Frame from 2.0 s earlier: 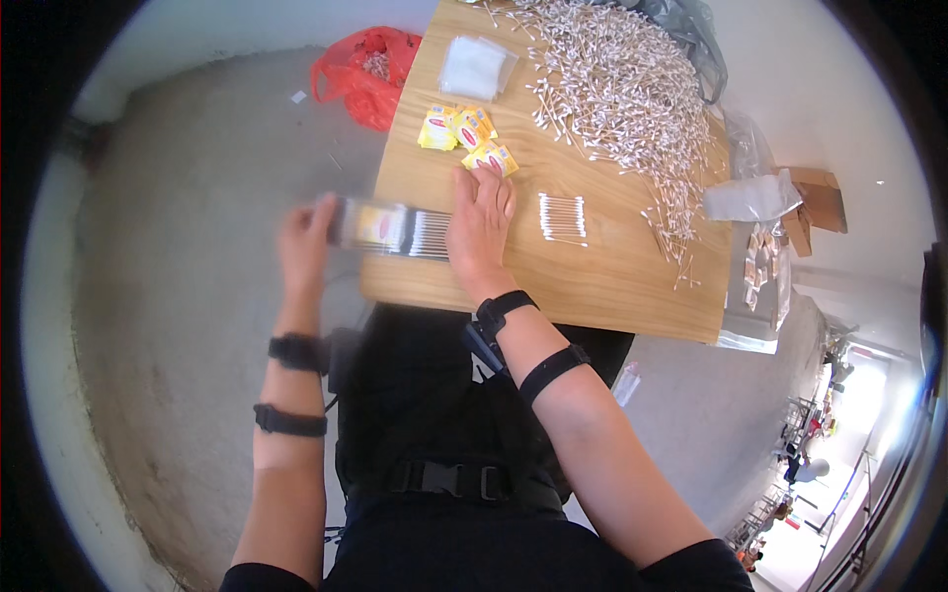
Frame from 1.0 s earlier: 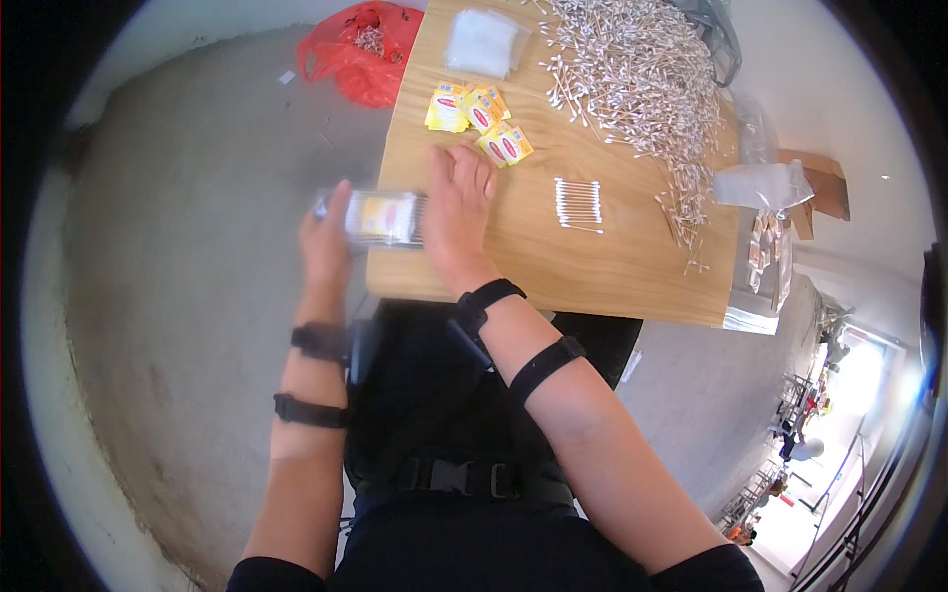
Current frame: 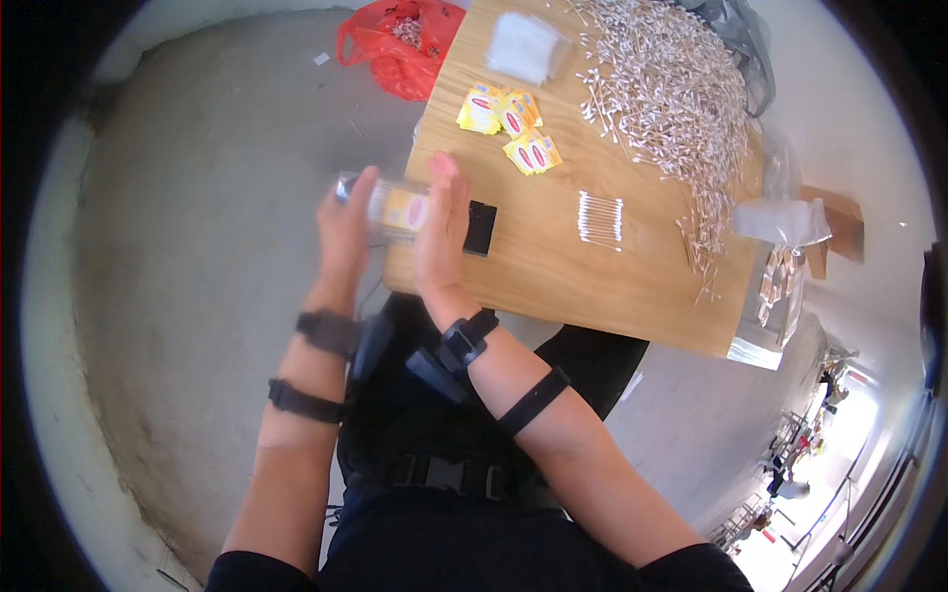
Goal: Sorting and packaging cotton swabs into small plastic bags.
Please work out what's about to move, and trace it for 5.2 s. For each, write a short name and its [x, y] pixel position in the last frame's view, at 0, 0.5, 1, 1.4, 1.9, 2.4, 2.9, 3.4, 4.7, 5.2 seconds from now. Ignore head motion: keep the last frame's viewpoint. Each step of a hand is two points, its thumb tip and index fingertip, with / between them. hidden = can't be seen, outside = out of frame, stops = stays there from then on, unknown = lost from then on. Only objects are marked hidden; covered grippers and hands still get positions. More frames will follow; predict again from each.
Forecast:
clear plastic bag with yellow label: [397, 207] [370, 200] [359, 192] [370, 193] [398, 209] stops
row of cotton swabs: [600, 219] [600, 219] [600, 219] [600, 219] [593, 212] [589, 236] [590, 236] [588, 243] [505, 232] [501, 232]
left hand: [369, 174]/[368, 183] [308, 188]/[301, 187] [344, 182]/[314, 157] [356, 182]/[316, 154] [582, 277]/[594, 223] [585, 283]/[588, 228] [590, 286]/[589, 228] [575, 297]/[587, 228] [503, 292]/[494, 206] [510, 295]/[494, 208]
right hand: [443, 180]/[434, 159] [521, 196]/[501, 187] [578, 236]/[563, 221] [576, 239]/[561, 226] [640, 284]/[628, 273] [615, 228]/[619, 215] [606, 225]/[605, 217] [648, 239]/[630, 215] [542, 211]/[551, 188] [530, 204]/[537, 176]

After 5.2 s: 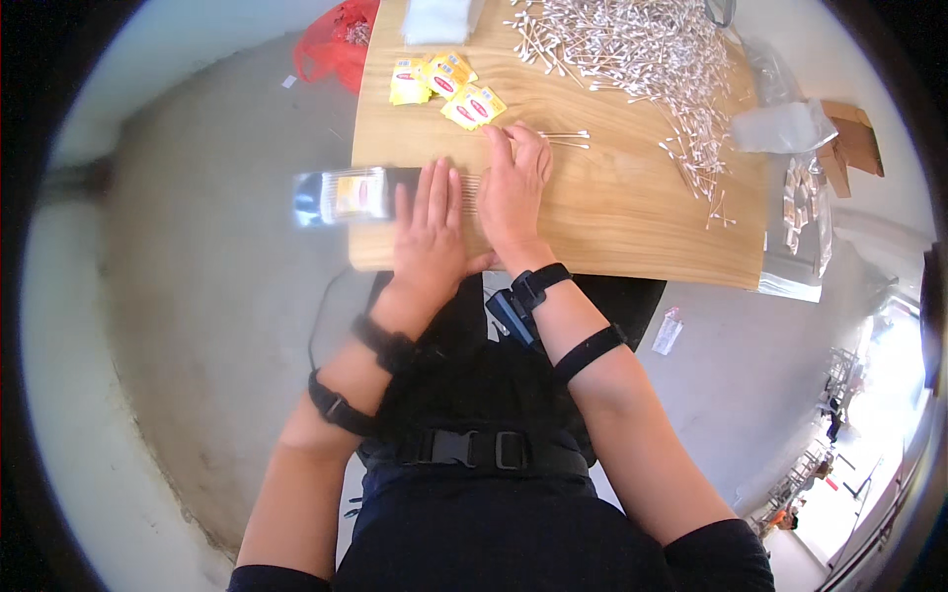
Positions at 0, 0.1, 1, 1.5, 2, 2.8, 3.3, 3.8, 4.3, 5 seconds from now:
clear plastic bag with yellow label: [347, 195] [347, 195] [347, 195] [361, 196] [361, 197] [367, 197] [362, 196] [338, 197] [232, 228] [434, 199]
row of cotton swabs: [467, 194] [465, 193] [415, 191] [409, 195] [407, 194] hidden hidden hidden hidden hidden
left hand: [495, 256]/[454, 172] [494, 255]/[453, 172] [361, 190]/[308, 161] [322, 175]/[337, 180] [321, 173]/[331, 177] [321, 176]/[340, 185] [340, 192]/[342, 187] [349, 191]/[346, 181] [249, 215]/[253, 195] [438, 179]/[444, 157]
right hand: [491, 159]/[490, 130] [484, 159]/[482, 129] [434, 147]/[432, 126] [432, 150]/[423, 126] [436, 145]/[446, 120] [388, 157]/[392, 140] [401, 154]/[401, 138] [351, 158]/[359, 137] [248, 183]/[247, 153] [490, 196]/[494, 179]

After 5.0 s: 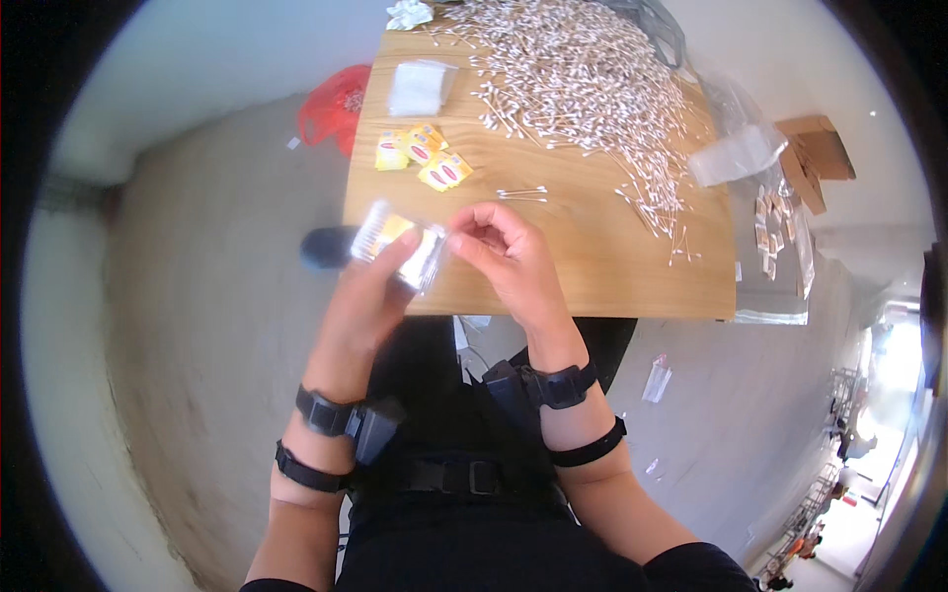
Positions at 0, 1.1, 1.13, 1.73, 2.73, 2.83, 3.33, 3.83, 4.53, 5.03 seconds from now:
clear plastic bag with yellow label: [400, 244] [480, 236] [481, 236] [503, 260] [508, 276] [506, 274] [510, 275] [505, 274] [521, 277] [526, 305]
left hand: [407, 230]/[413, 213] [486, 226]/[487, 215] [486, 227]/[487, 216] [505, 257]/[502, 246] [507, 276]/[504, 269] [509, 277]/[506, 267] [500, 278]/[499, 269] [500, 277]/[496, 270] [502, 275]/[502, 267] [510, 279]/[511, 268]
right hand: [447, 242]/[450, 228] [512, 249]/[513, 241] [513, 250]/[513, 242] [530, 256]/[532, 247] [529, 274]/[530, 269] [529, 275]/[529, 269] [533, 276]/[532, 271] [527, 275]/[527, 270] [552, 279]/[554, 277] [546, 300]/[539, 291]

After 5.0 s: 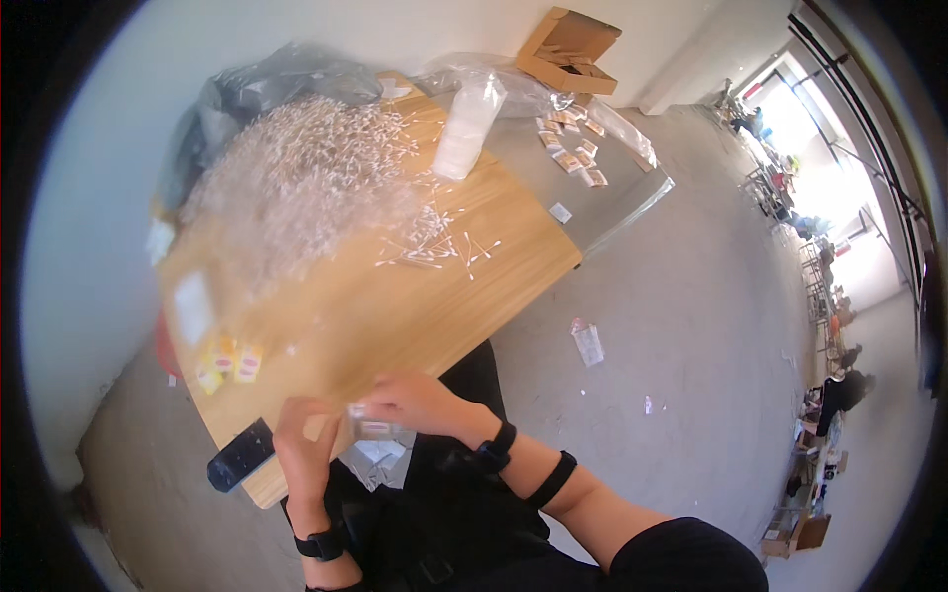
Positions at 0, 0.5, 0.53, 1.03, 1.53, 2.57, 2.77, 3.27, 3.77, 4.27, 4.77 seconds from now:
empty clear zip bag: hidden hidden hidden hidden [198, 303] [233, 414] [256, 440] [256, 453] [264, 464] [260, 478] [261, 484]
left hand: [329, 418]/[321, 411] [285, 410]/[284, 409] [283, 411]/[283, 410] [262, 443]/[260, 438] [254, 460]/[252, 457] [242, 430]/[238, 421] [258, 450]/[258, 442] [281, 447]/[274, 447] [276, 459]/[277, 455] [280, 470]/[242, 452] [294, 484]/[249, 453]
right hand: [373, 408]/[368, 402] [483, 297]/[474, 300] [467, 306]/[459, 308] [283, 365]/[280, 356] [232, 302]/[221, 284] [258, 428]/[257, 421] [277, 415]/[277, 414] [285, 443]/[287, 435] [288, 461]/[291, 456] [278, 453]/[281, 450] [264, 459]/[272, 461]

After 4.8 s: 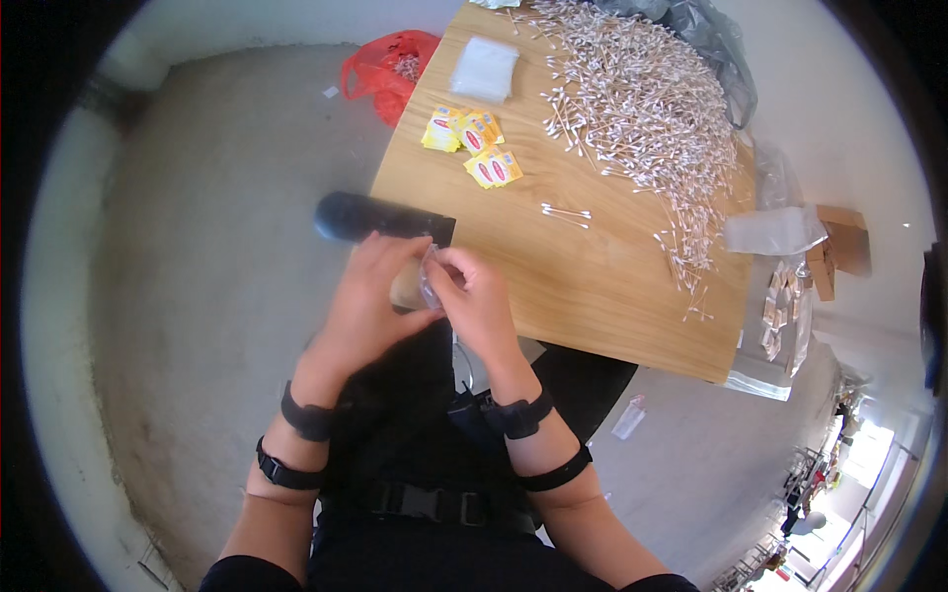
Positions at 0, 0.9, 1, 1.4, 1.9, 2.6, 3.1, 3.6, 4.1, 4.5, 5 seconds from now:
empty clear zip bag: [416, 284] [311, 222] [311, 220] [313, 219] [356, 216] stops
small cluster of three cotton swabs: [566, 215] [566, 215] [566, 215] [566, 215] [566, 215] [581, 210] [572, 242] [563, 247] hidden hidden hidden
loose handful of cotton swabs: hidden hidden hidden hidden hidden hidden [632, 174] [601, 226] [588, 204] [585, 256] [591, 261]
left hand: [425, 308]/[426, 239] [316, 242]/[311, 194] [313, 243]/[309, 194] [313, 244]/[311, 193] [342, 250]/[360, 192] [567, 253]/[580, 194] [568, 299]/[576, 241] [569, 291]/[564, 226] [566, 296]/[577, 242] [574, 291]/[573, 228] [576, 291]/[589, 230]
right hand: [428, 259]/[425, 266] [514, 282]/[510, 277] [515, 281]/[509, 276] [514, 281]/[508, 276] [502, 284]/[501, 277] [613, 266]/[610, 258] [613, 175]/[630, 164] [596, 255]/[599, 244] [581, 204]/[595, 197] [586, 257]/[591, 234] [606, 282]/[607, 267]

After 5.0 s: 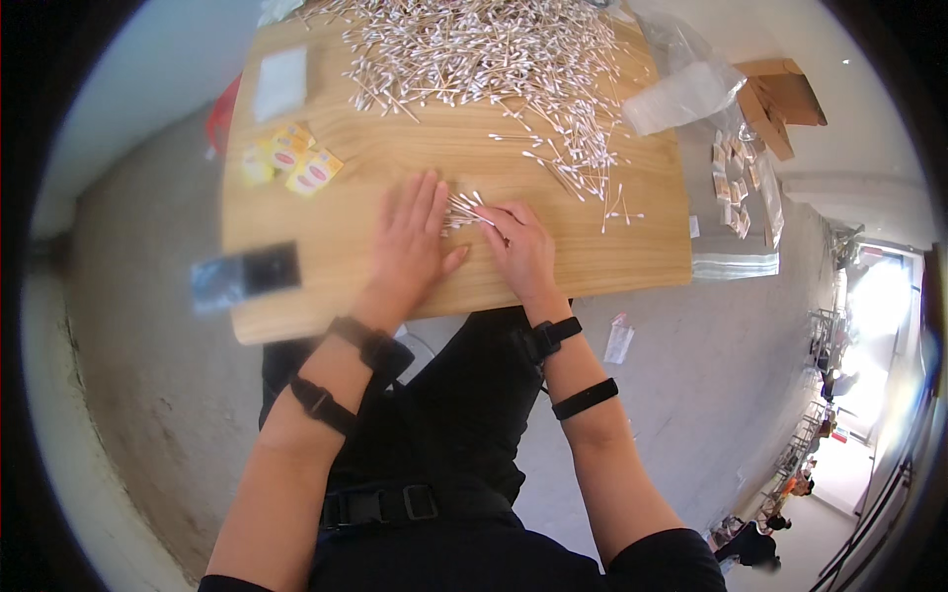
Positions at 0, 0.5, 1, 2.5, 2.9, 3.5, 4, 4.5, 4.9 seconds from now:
loose handful of cotton swabs: [461, 212] [469, 207] [439, 214] [454, 220] [453, 222] [450, 227] [441, 242] [447, 224] [453, 221]
left hand: [460, 248]/[442, 182] [457, 253]/[431, 192] [455, 253]/[424, 190] [470, 258]/[443, 177] unknown
right hand: [487, 227]/[480, 211] [513, 206]/[512, 185] [465, 211]/[458, 196] [504, 238]/[502, 225] [499, 243]/[500, 236] [521, 247]/[523, 236] [499, 240]/[501, 234] [468, 182]/[459, 177] [527, 200]/[510, 189]

